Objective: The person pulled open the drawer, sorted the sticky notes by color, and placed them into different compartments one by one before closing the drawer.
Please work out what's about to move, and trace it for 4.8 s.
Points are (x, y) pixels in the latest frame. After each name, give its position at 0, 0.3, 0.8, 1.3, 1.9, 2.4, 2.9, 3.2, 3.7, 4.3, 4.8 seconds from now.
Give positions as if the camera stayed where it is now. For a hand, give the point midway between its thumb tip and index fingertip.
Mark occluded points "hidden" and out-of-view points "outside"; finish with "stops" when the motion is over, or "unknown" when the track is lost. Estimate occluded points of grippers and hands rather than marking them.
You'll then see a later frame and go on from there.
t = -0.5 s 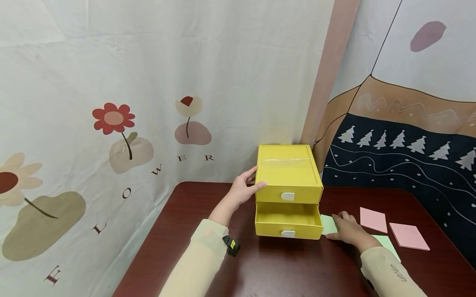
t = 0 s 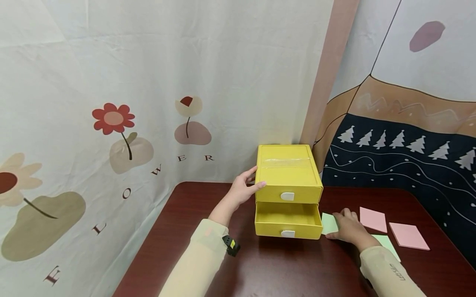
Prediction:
green sticky note pad: (329, 224) (330, 223) (330, 223) (333, 225) (335, 226) (336, 224) (337, 219) (337, 217) (337, 214) (337, 211) (336, 210)
right hand: (324, 227) (324, 227) (323, 225) (329, 220) (333, 220) (333, 223) (334, 222) (335, 221) (337, 220) stops

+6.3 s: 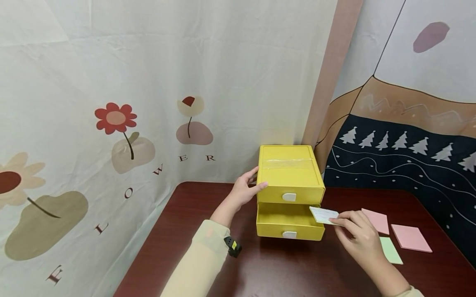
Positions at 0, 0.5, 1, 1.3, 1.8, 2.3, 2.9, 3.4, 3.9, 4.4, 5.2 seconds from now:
green sticky note pad: (324, 215) (313, 217) (304, 215) (299, 214) (296, 213) (295, 213) (294, 212) (295, 214) (295, 214) (294, 215) (297, 217)
right hand: (327, 223) (316, 223) (306, 220) (301, 219) (297, 217) stops

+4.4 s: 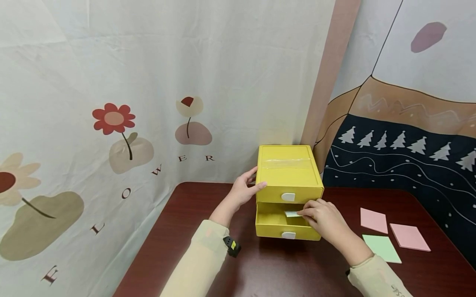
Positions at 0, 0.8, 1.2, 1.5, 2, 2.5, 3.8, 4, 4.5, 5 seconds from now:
green sticky note pad: (382, 248) (382, 248) (382, 248) (382, 248) (382, 248) (382, 248) (382, 248) (382, 248) (375, 244) (374, 243)
right hand: (296, 216) (297, 214) (303, 213) (311, 212) (332, 210) (346, 222) (376, 247) (377, 248) (374, 254) (374, 256)

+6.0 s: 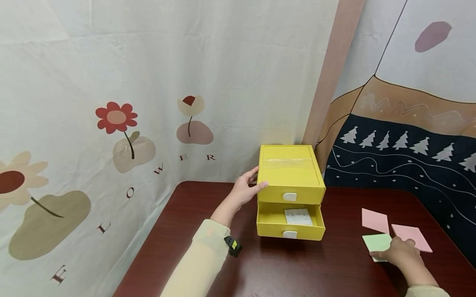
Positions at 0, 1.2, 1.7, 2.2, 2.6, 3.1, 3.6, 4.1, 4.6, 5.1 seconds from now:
green sticky note pad: (377, 244) (369, 240) (364, 234) (362, 227) (358, 221) (348, 215) (339, 214) (330, 216) (314, 217) (301, 217)
right hand: (378, 253) (372, 233) (364, 232) (358, 228) (355, 225) (349, 221) (341, 219) (333, 223) (316, 225) (302, 224)

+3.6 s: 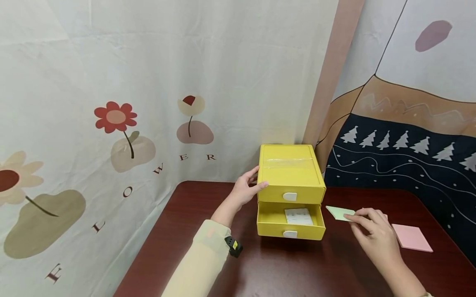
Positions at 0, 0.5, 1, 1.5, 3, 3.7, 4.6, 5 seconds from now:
green sticky note pad: (341, 214) (332, 216) (315, 217) (302, 217) (282, 211) (280, 211) (280, 215) (280, 215)
right hand: (341, 219) (334, 223) (317, 225) (302, 223) (280, 214) stops

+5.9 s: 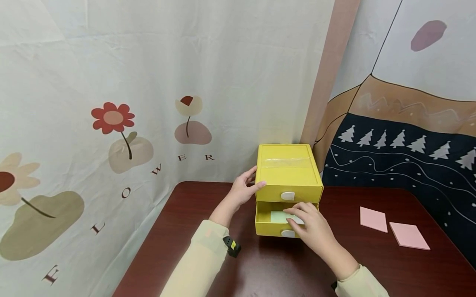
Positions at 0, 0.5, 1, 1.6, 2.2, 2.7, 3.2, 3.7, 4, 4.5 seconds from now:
yellow drawer with white handle: (287, 227) (287, 227) (288, 226) (288, 224) (288, 220) (288, 217) (287, 215) (287, 213) stops
right hand: (280, 218) (290, 228) (294, 227) (295, 224) (294, 220) (293, 217) (292, 214) (292, 210) (292, 208) (293, 204)

